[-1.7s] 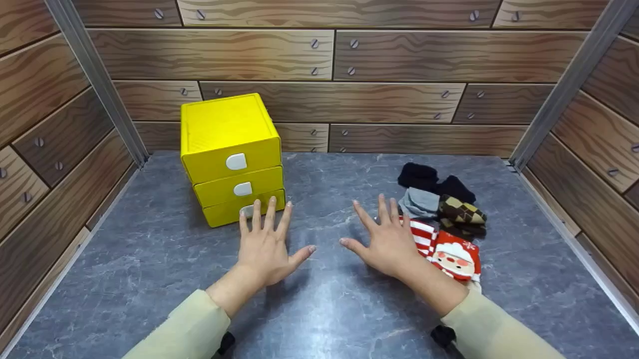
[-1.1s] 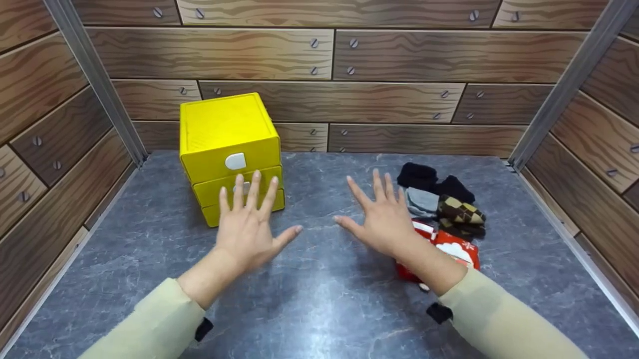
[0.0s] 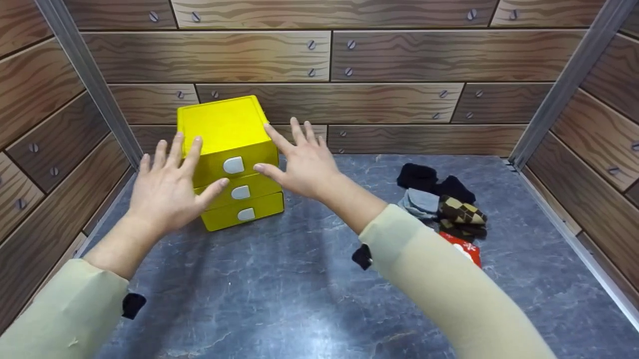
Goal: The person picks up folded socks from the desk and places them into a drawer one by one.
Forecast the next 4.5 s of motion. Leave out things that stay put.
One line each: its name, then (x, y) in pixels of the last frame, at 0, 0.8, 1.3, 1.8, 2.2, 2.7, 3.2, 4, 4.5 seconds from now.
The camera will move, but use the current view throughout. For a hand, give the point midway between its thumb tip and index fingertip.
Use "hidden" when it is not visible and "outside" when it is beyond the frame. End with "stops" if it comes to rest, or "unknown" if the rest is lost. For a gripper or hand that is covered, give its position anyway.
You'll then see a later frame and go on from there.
yellow three-drawer cabinet: (231, 161) (231, 160) (240, 161) (268, 160) (290, 159) (308, 158) (323, 156) (334, 155) (332, 153)
left hand: (226, 164) (221, 169) (230, 170) (258, 170) (278, 169) (299, 167) (314, 164) (320, 146) (319, 145)
right hand: (272, 151) (268, 154) (279, 157) (308, 160) (329, 160) (348, 159) unknown

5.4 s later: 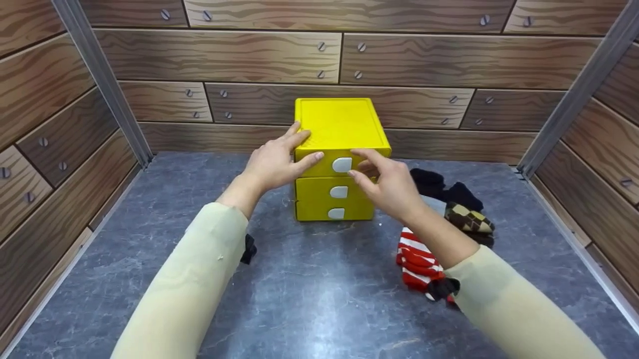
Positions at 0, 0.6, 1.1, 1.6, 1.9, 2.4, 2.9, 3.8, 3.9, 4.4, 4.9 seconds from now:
yellow drawer with white handle: (341, 164) (341, 164) (343, 173) (346, 180) (347, 183) (348, 189) (350, 197) stops
right hand: (359, 169) (353, 172) (354, 186) (359, 201) (359, 206) (361, 215) (363, 227) (370, 233) (378, 232) (435, 225) (474, 243)

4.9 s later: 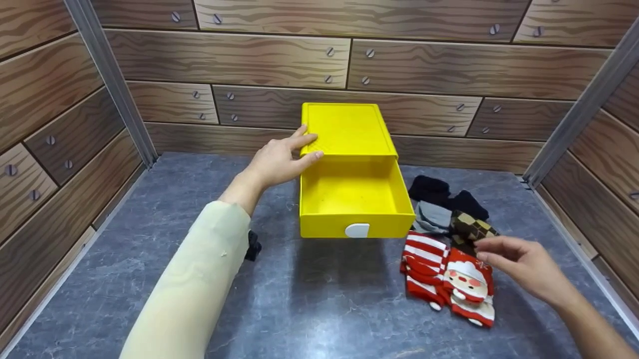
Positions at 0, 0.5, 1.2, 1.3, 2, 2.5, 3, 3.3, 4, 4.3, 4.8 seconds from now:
red Santa face socks: (469, 285) (469, 285) (472, 285) (471, 285) (470, 284) (482, 276) (483, 250) (475, 228) (383, 172) (353, 175) (337, 183)
right hand: (480, 253) (479, 268) (475, 275) (476, 276) (477, 272) (493, 259) (496, 243) (488, 220) (398, 164) (366, 165) (350, 176)

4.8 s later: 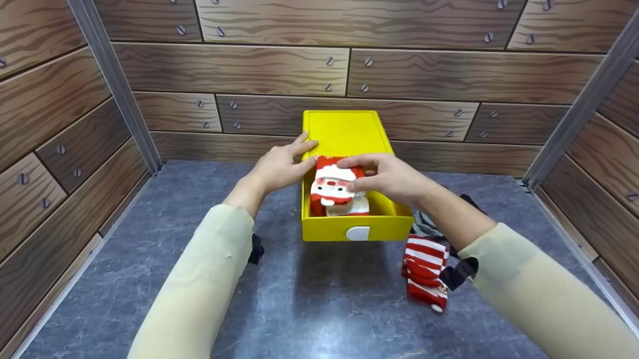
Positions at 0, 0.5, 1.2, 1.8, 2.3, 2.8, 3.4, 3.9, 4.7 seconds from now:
red Santa face socks: (337, 187) (329, 199) stops
right hand: (350, 181) (341, 193) (342, 194) (390, 172) (448, 183) (453, 227) (439, 252) (434, 256) (440, 248)

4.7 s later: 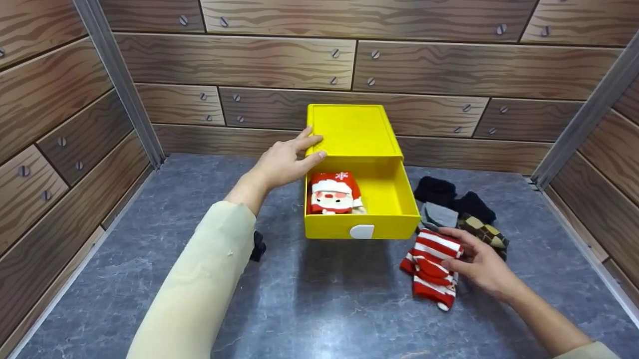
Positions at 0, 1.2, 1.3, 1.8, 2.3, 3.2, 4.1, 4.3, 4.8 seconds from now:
red and white striped socks: (435, 266) (460, 236) (463, 232) (473, 185) (416, 163) (379, 176) (373, 184) (372, 185) (380, 190)
right hand: (445, 246) (468, 225) (472, 220) (486, 177) (428, 155) (386, 168) (379, 189) (380, 195) (388, 201)

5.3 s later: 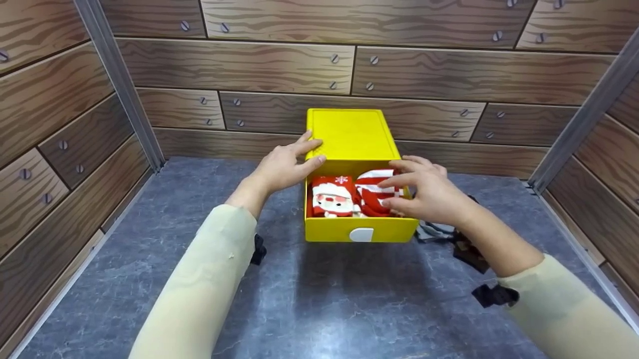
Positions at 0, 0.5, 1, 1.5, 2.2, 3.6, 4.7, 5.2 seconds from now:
yellow drawer with white handle: (360, 208) (360, 208) (360, 208) (360, 208) (357, 192) (353, 175) stops
right hand: (389, 199) (415, 200) (388, 237) (372, 240) (366, 210) (363, 186) (359, 209) (358, 211)

